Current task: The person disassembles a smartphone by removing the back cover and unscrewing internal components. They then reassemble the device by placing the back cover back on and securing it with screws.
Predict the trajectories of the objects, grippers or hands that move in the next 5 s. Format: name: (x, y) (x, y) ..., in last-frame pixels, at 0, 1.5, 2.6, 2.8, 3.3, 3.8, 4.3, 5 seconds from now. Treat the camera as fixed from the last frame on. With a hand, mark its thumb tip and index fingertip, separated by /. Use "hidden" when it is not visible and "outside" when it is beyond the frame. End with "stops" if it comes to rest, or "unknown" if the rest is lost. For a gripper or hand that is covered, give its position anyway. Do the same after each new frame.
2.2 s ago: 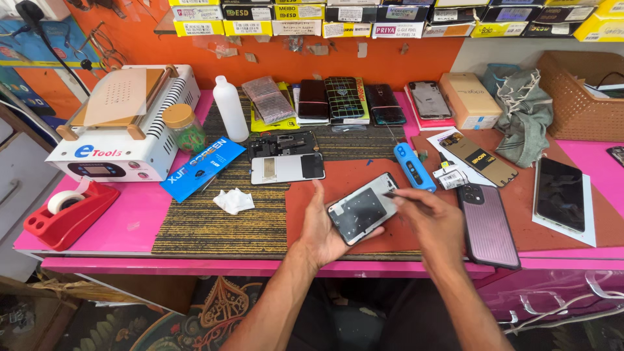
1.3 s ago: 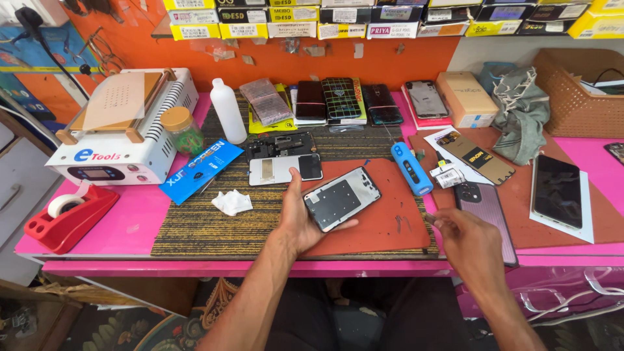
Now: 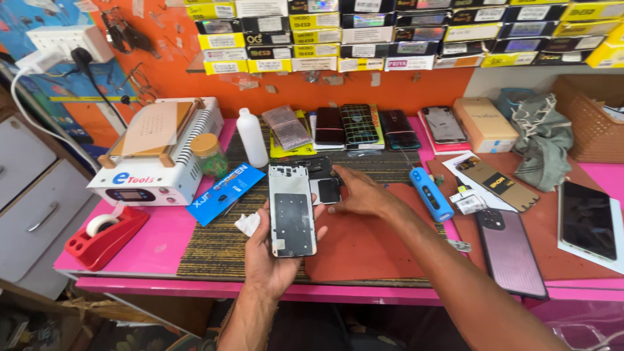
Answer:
opened smartphone body with battery: (292, 211) (315, 213) (319, 224) (324, 230) (347, 230) (368, 244) (373, 247) (374, 246)
phone display panel with silver back: (320, 191) (382, 214) (373, 219) (366, 221) (357, 205) stops
small grey cleaning wad: (460, 246) (460, 246) (460, 246) (460, 246) (453, 242) (404, 219) (406, 215) (401, 216)
left hand: (259, 208)/(283, 189) (287, 201)/(322, 190) (296, 217)/(320, 202) (311, 231)/(322, 201) (346, 256)/(327, 203) (383, 270)/(351, 220) (388, 276)/(352, 223) (387, 275)/(357, 222)
right hand: (332, 210)/(335, 165) (378, 210)/(394, 161) (372, 208)/(364, 202) (378, 218)/(380, 207) (453, 244)/(455, 234) (408, 223)/(408, 213) (410, 217)/(410, 207) (405, 221)/(406, 208)

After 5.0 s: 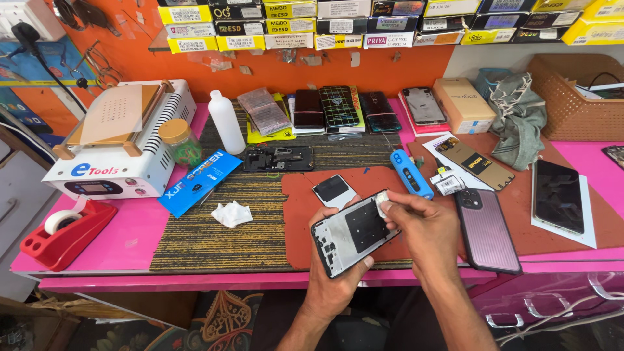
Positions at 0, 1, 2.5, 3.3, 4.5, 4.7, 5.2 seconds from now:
opened smartphone body with battery: (356, 233) (340, 222) (338, 224) (298, 217) (335, 218) (344, 218) (354, 222)
phone display panel with silver back: (337, 194) (337, 194) (337, 194) (346, 204) (397, 188) (400, 190) (383, 207)
small grey cleaning wad: (382, 202) (449, 263) (445, 234) stops
left hand: (369, 261)/(338, 210) (356, 248)/(320, 199) (339, 251)/(313, 203) (284, 226)/(285, 190) (321, 211)/(328, 188) (331, 211)/(329, 187) (346, 221)/(358, 203)
right hand: (386, 206)/(387, 194) (457, 273)/(454, 257) (451, 239)/(454, 228) (355, 234)/(376, 212) (422, 188)/(392, 179) (430, 189)/(395, 183) (396, 218)/(382, 205)

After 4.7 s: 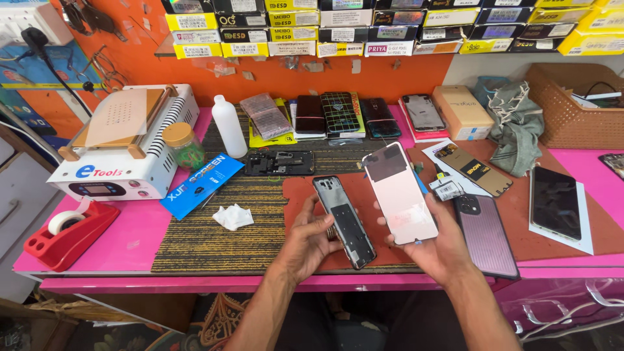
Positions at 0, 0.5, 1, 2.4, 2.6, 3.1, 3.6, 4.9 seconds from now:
opened smartphone body with battery: (344, 221) (355, 225) (357, 225) (359, 227) (359, 227) (359, 229) (360, 229) (360, 223)
phone display panel with silver back: (400, 194) (383, 211) (383, 213) (375, 220) (375, 220) (378, 221) (377, 221) (364, 218)
left hand: (332, 214)/(330, 191) (347, 224)/(358, 207) (350, 224)/(361, 209) (354, 230)/(361, 208) (354, 229)/(360, 208) (355, 230)/(360, 208) (355, 230)/(362, 211) (353, 240)/(354, 212)
right hand: (429, 193)/(395, 187) (396, 221)/(382, 209) (396, 225)/(383, 209) (384, 239)/(376, 213) (386, 241)/(377, 215) (389, 238)/(379, 214) (388, 239)/(377, 214) (366, 257)/(365, 223)

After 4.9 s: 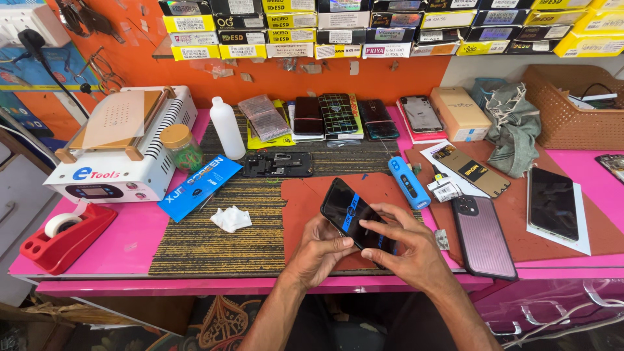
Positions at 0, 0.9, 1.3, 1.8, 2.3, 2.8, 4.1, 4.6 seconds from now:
phone display panel with silver back: (361, 219) (358, 221) (358, 221) (360, 223) (357, 234) stops
left hand: (351, 241)/(352, 213) (349, 244)/(351, 215) (351, 245)/(352, 217) (340, 228)/(352, 208) (323, 227)/(334, 198) (324, 229)/(335, 199) (316, 228)/(326, 204) (316, 229)/(327, 206)
right hand: (363, 258)/(362, 224) (361, 259)/(357, 225) (360, 259)/(357, 226) (367, 259)/(362, 224) (369, 266)/(357, 237) (372, 267)/(356, 238) (402, 228)/(413, 192) (404, 226)/(401, 212)

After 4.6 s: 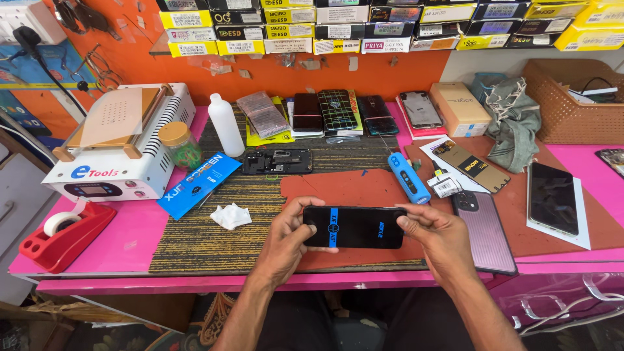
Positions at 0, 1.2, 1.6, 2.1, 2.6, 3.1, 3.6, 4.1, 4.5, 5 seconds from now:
opened smartphone body with battery: (355, 228) (360, 229) (359, 215) (366, 222) (353, 226) (335, 200) (339, 199) (345, 199) (344, 201) (340, 206)
left hand: (314, 227)/(325, 203) (346, 231)/(350, 218) (350, 223)/(354, 206) (350, 225)/(360, 211) (328, 201)/(361, 212) (328, 200)/(328, 162) (334, 202)/(333, 157) (338, 206)/(343, 159) (336, 210)/(343, 164) (333, 211)/(338, 170)
right hand: (402, 222)/(399, 208) (363, 233)/(368, 211) (370, 224)/(370, 207) (363, 231)/(369, 212) (366, 239)/(361, 230) (382, 239)/(373, 228) (378, 245)/(375, 228) (371, 249)/(375, 233) (367, 248)/(371, 235) (376, 241)/(378, 230)

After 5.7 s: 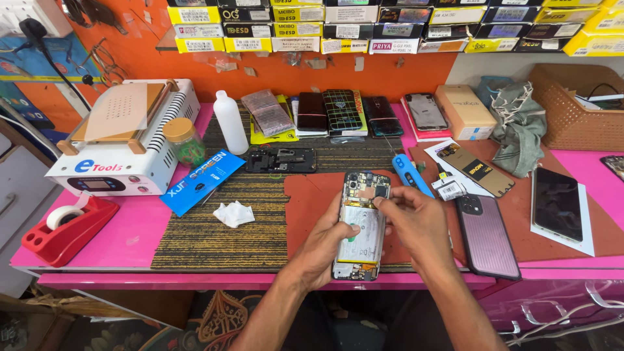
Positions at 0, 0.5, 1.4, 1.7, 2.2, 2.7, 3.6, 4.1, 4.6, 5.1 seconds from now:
opened smartphone body with battery: (362, 226) (342, 208) (341, 208) (353, 209) (367, 233) (339, 224) (331, 235) (331, 208) (350, 214) (349, 220)
thin metal tool: hidden hidden hidden hidden hidden hidden hidden (398, 230) (380, 222) hidden
left hand: (353, 234)/(362, 186) (336, 212)/(341, 170) (336, 211)/(339, 173) (348, 218)/(342, 176) (358, 258)/(353, 230) (340, 230)/(338, 217) (344, 219)/(345, 203) (333, 202)/(338, 200) (352, 209)/(358, 204) (350, 227)/(348, 215)
right hand: (378, 201)/(377, 197) (380, 232)/(376, 220) (365, 235)/(361, 229) (366, 229)/(363, 219) (375, 243)/(370, 225) (354, 225)/(358, 194) (278, 177)/(278, 174) (380, 202)/(379, 191) (391, 217)/(389, 219) (401, 204)/(380, 177)

